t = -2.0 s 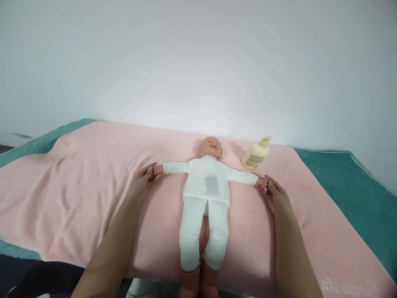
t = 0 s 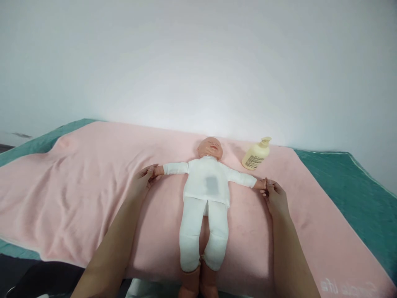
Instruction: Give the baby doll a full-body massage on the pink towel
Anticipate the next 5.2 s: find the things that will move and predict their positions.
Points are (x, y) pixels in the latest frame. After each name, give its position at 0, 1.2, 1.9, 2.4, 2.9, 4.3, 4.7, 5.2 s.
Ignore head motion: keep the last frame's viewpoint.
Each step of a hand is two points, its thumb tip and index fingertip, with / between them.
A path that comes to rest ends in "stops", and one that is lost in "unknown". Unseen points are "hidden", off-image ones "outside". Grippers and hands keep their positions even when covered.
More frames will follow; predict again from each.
left hand: (154, 167)/(157, 165) (164, 238)/(162, 234) (178, 297)/(182, 284) (185, 232)/(187, 214) (194, 210)/(197, 195) (183, 272)/(192, 254) (185, 224)/(189, 205) (189, 224)/(195, 203)
right hand: (266, 178)/(263, 181) (263, 180)/(263, 178) (261, 179)/(266, 174) (226, 193)/(221, 183) (229, 192)/(225, 182) (253, 181)/(260, 174) (224, 192)/(217, 184) (230, 189)/(227, 179)

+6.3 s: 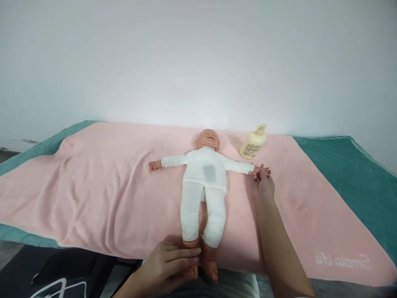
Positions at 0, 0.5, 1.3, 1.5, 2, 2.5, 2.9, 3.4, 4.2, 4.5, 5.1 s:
left hand: (190, 273)/(200, 258) (187, 249)/(191, 228) (189, 198)/(193, 184) (185, 216)/(189, 198) (187, 269)/(196, 252) (182, 263)/(193, 252) (178, 223)/(185, 209) (185, 193)/(188, 179) (180, 257)/(195, 251) (185, 267)/(196, 256) (171, 217)/(176, 200)
right hand: (261, 163)/(261, 168) (252, 164)/(258, 158) (225, 177)/(219, 169) (240, 170)/(242, 160) (262, 164)/(261, 168) (262, 164)/(262, 167) (236, 172)/(238, 163) (223, 179)/(217, 172) (261, 166)/(261, 169) (261, 165)/(261, 169) (228, 177)/(226, 167)

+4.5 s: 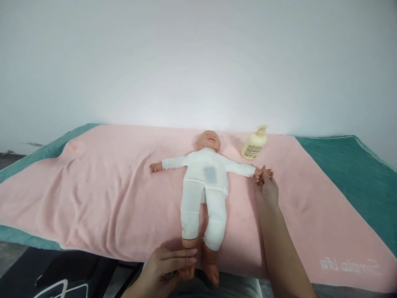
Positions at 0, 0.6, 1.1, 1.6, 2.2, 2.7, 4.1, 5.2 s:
left hand: (185, 270)/(197, 259) (171, 220)/(176, 203) (180, 199)/(183, 186) (183, 262)/(195, 253) (176, 255)/(187, 243) (184, 201)/(186, 188) (184, 266)/(193, 254) (182, 221)/(185, 207)
right hand: (262, 166)/(262, 171) (228, 179)/(226, 169) (226, 180)/(223, 170) (262, 166)/(261, 170) (260, 167)/(262, 166) (223, 183)/(216, 175) (262, 167)/(262, 169) (245, 170)/(249, 162)

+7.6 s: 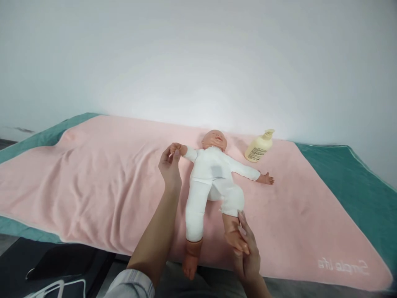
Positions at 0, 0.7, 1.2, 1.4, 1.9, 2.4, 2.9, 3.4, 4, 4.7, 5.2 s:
left hand: (178, 149)/(175, 145) (209, 174)/(214, 169) (163, 154)/(161, 152) (161, 158)/(163, 157) (161, 152)/(163, 153) (201, 162)/(198, 153) (212, 177)/(215, 172) (166, 151)/(165, 148) (164, 156)/(163, 155) (207, 169)/(213, 165) (198, 161)/(196, 154)
right hand: (235, 245)/(234, 225) (239, 204)/(241, 185) (230, 261)/(229, 242) (224, 274)/(222, 251) (227, 264)/(224, 244) (237, 223)/(230, 200) (242, 206)/(239, 184) (229, 252)/(227, 230) (224, 264)/(221, 246) (241, 205)/(240, 186) (242, 214)/(240, 194)

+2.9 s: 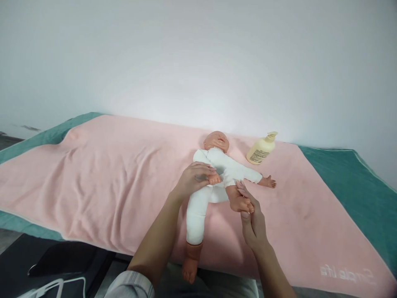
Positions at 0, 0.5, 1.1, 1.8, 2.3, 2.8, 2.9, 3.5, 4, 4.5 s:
left hand: (213, 179)/(216, 174) (168, 152)/(167, 149) (165, 156)/(164, 155) (208, 170)/(214, 167) (199, 163)/(197, 155) (168, 156)/(165, 154) (167, 157)/(164, 157) (165, 155)/(163, 155) (200, 164)/(197, 155) (211, 177)/(214, 171)
right hand: (243, 209)/(240, 187) (229, 256)/(227, 233) (224, 267)/(221, 249) (242, 208)/(241, 188) (243, 217)/(241, 197) (226, 262)/(225, 242) (222, 270)/(221, 251) (219, 270)/(218, 253) (233, 225)/(234, 205) (234, 205)/(234, 187)

